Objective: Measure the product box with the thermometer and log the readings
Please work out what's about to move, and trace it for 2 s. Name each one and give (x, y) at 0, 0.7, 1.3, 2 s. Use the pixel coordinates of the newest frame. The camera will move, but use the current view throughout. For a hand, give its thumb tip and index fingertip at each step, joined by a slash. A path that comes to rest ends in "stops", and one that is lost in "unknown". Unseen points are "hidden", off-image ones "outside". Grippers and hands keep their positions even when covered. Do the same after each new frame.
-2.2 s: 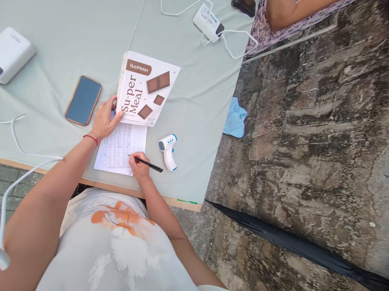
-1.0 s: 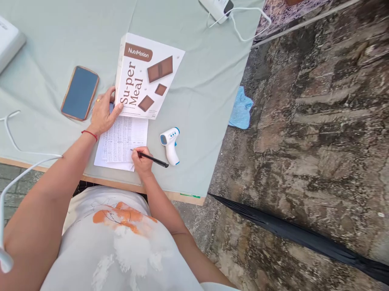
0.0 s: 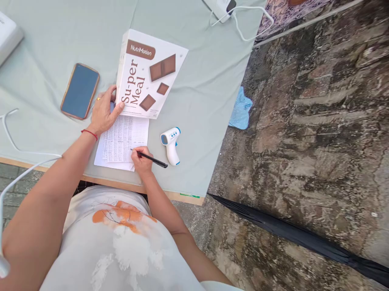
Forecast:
white and blue infrared thermometer: (171, 144) (171, 144) (169, 136) (147, 113)
left hand: (123, 106)/(120, 88) (123, 105)/(120, 88) (120, 104)/(115, 87) (114, 100)/(110, 87)
right hand: (133, 150)/(134, 153) (132, 150)/(133, 152) (160, 146)/(156, 138) (138, 120)/(135, 128)

